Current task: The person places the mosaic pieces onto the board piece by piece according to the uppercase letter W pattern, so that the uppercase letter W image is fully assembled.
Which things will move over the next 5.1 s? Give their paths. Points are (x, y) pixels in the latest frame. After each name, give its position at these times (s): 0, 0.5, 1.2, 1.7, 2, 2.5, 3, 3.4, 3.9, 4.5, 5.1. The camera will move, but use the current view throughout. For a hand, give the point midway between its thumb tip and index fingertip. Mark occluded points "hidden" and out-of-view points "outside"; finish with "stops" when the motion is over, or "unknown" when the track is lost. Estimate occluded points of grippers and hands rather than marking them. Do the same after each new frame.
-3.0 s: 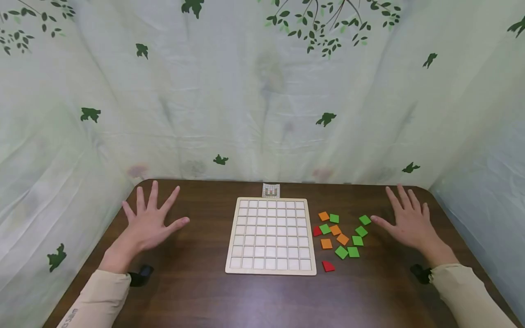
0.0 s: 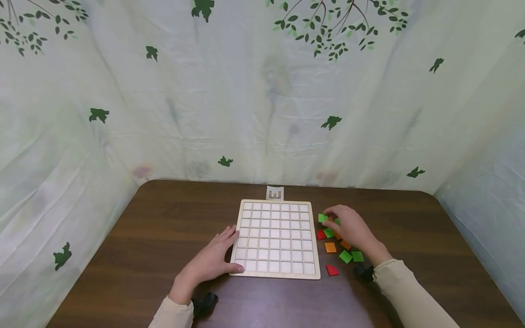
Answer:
green square tile: (323, 218) (309, 221) (298, 224) stops
right hand: (315, 220) (301, 222) (290, 226) (288, 225) (287, 225) (292, 221) (316, 216) (331, 221) (331, 230) (331, 234) (332, 235)

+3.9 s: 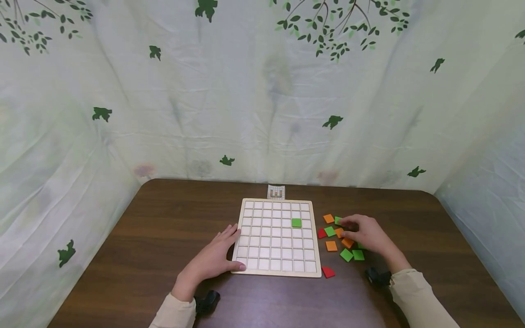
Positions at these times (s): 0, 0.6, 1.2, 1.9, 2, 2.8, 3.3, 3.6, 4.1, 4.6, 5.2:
orange square tile: (340, 232) (341, 232) (341, 232) (338, 227) (336, 226) (321, 226) (314, 228) (309, 230) (303, 231) (299, 232) (297, 233)
right hand: (332, 229) (332, 232) (333, 234) (330, 229) (328, 228) (313, 228) (306, 229) (300, 230) (294, 232) (291, 233) (288, 233)

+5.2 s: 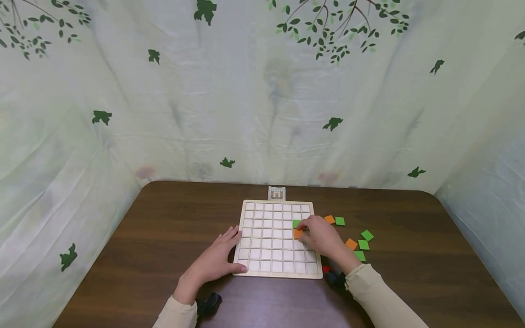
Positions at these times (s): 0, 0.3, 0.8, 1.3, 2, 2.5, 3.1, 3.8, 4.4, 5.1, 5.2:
green square tile: (330, 232) (330, 232) (330, 232) (330, 232) (331, 232) (331, 233) (328, 229) (317, 230) (308, 235) (302, 241) (301, 242)
right hand: (289, 234) (292, 234) (311, 229) (322, 231) (323, 232) (322, 233) (320, 229) (309, 230) (300, 236) (294, 242) (294, 243)

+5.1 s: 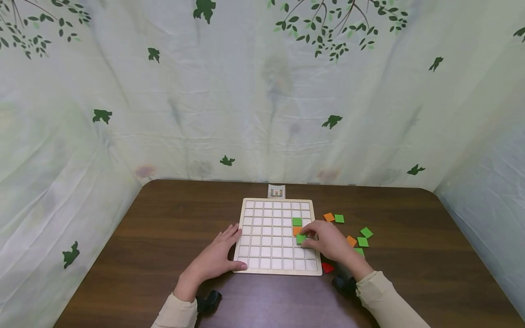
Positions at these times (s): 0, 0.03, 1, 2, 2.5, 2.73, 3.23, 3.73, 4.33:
right hand: (293, 240) (293, 241) (290, 242) (311, 235) (313, 233) (313, 230) (311, 233) (310, 235) (315, 234)

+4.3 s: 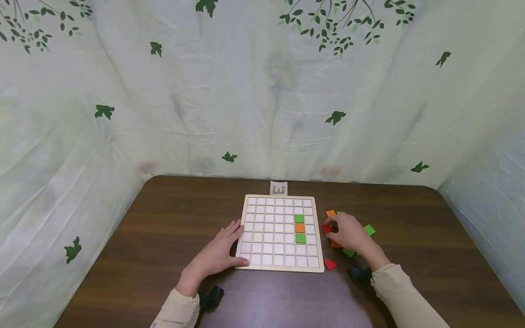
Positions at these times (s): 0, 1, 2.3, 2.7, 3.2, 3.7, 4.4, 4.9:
red quarter-circle tile: (326, 229) (308, 241) (300, 249) stops
right hand: (318, 231) (300, 243) (292, 248) (292, 249) (292, 250) (292, 246) (316, 239) (334, 237)

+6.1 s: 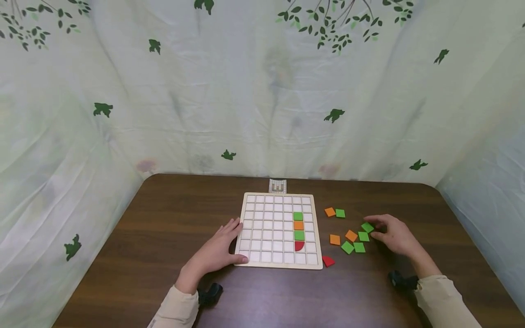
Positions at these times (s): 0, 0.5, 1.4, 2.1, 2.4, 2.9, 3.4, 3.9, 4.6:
green square tile: (367, 228) (369, 228) (356, 225) (336, 230) (324, 232) (309, 236) (298, 240) (291, 245) (289, 245)
right hand: (359, 228) (361, 230) (348, 228) (328, 231) (317, 234) (302, 237) (290, 242) (283, 247) (281, 248)

